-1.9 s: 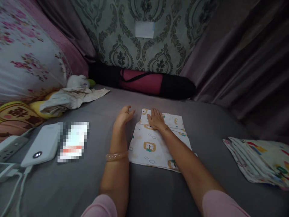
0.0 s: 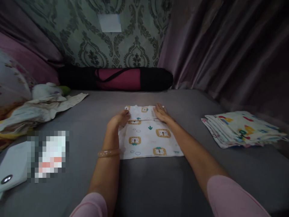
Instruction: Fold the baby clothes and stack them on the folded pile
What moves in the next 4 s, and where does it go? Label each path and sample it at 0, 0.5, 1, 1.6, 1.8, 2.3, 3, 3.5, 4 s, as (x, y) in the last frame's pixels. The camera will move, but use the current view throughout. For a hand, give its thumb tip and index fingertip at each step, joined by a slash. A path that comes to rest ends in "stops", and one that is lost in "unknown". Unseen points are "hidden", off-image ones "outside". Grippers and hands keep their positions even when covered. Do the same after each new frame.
white lion-print baby garment: (148, 131) (147, 132) (149, 133) (148, 125) (148, 123) (146, 118) (146, 115) stops
left hand: (129, 117)/(130, 114) (124, 121)/(119, 118) (123, 152)/(119, 138) (120, 132)/(120, 131) (123, 123)/(121, 124) (123, 112)/(123, 114) (125, 108)/(126, 107) (131, 110)/(128, 107) (149, 120)/(144, 113)
right hand: (155, 108)/(157, 105) (177, 136)/(175, 135) (182, 157)/(174, 150) (180, 131)/(177, 131) (176, 123)/(174, 123) (170, 112)/(168, 111) (166, 107)/(166, 107) (166, 107)/(166, 108) (150, 119)/(150, 111)

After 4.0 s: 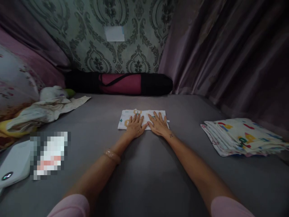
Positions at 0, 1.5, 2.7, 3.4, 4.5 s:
left hand: (147, 124)/(143, 117) (130, 122)/(128, 117) (123, 120)/(124, 115) (113, 119)/(113, 112) (134, 119)/(136, 113)
right hand: (149, 123)/(149, 115) (153, 116)/(156, 109) (134, 117)/(136, 111) (125, 115)/(129, 109) (141, 117)/(143, 110)

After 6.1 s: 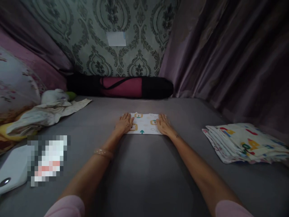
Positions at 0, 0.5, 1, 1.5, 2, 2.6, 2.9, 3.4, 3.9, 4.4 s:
white lion-print baby garment: (145, 124) (145, 123) (145, 123) (146, 112) (145, 143) (144, 142) stops
left hand: (132, 119)/(129, 114) (131, 117)/(130, 113) (131, 116)/(132, 115) (127, 110)/(127, 108) (116, 158)/(126, 155) (141, 138)/(142, 130) (143, 139)/(141, 130) (139, 136)/(137, 129) (142, 138)/(141, 130) (139, 138)/(136, 129)
right hand: (158, 120)/(160, 115) (159, 118)/(160, 114) (161, 116)/(159, 116) (173, 112)/(169, 110) (177, 158)/(165, 154) (148, 139)/(147, 128) (145, 140)/(145, 131) (142, 139)/(141, 129) (145, 139)/(143, 129) (150, 139)/(149, 129)

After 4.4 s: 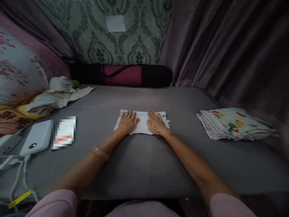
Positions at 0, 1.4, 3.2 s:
white lion-print baby garment: (142, 122) (143, 123) (205, 112)
left hand: (138, 119)/(135, 113) (128, 120)/(125, 113) (195, 102)/(194, 98)
right hand: (148, 121)/(147, 113) (159, 121)/(161, 114) (236, 118)/(229, 111)

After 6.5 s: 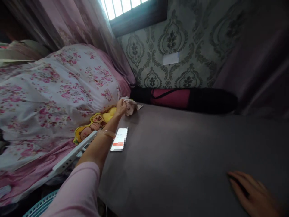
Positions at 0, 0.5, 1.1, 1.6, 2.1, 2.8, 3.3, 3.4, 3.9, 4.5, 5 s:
pale pink long-sleeved baby shirt: (129, 107) (155, 121) (230, 173) (211, 184) (206, 180) (209, 177) (221, 155) (217, 153) (230, 121) (226, 130) (237, 139)
left hand: (126, 102)/(127, 103) (161, 97)/(155, 107) (189, 137)/(190, 131) (202, 160)/(204, 158) (199, 151)/(198, 152) (182, 151)/(182, 145) (182, 111)/(180, 110) (183, 100)/(179, 101) (190, 99)/(186, 102) (193, 93)/(187, 97) (180, 103)/(180, 95)
right hand: (231, 184)/(225, 175) (224, 166)/(216, 164) (259, 142)/(248, 147) (245, 171)/(243, 177) (219, 161)/(214, 159) (242, 165)/(234, 160) outside/(285, 138) outside (288, 112)/(282, 115) (280, 97)/(264, 101) outside

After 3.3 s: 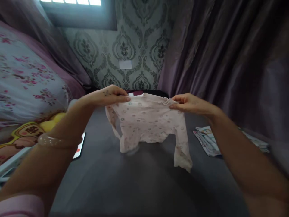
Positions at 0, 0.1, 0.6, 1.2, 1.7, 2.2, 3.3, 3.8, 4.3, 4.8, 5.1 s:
pale pink long-sleeved baby shirt: (147, 121) (145, 120) (151, 104) (155, 111) (152, 111) (143, 156) (143, 147) (143, 146) (143, 144) (145, 141) (146, 141)
left hand: (128, 101)/(128, 101) (128, 94)/(126, 95) (133, 94)/(132, 96) (137, 90)/(135, 93) (125, 95)/(126, 90) (129, 121)/(125, 126) (137, 119)/(134, 122) (137, 119)/(135, 120) (143, 128)/(142, 123) (143, 128)/(141, 123) (148, 126)/(150, 125)
right hand: (169, 107)/(169, 108) (171, 103)/(171, 102) (166, 96)/(168, 98) (170, 91)/(168, 94) (184, 97)/(181, 93) (160, 121)/(161, 124) (150, 121)/(150, 121) (150, 119)/(151, 120) (144, 129)/(145, 123) (165, 122)/(163, 123) (177, 134)/(181, 137)

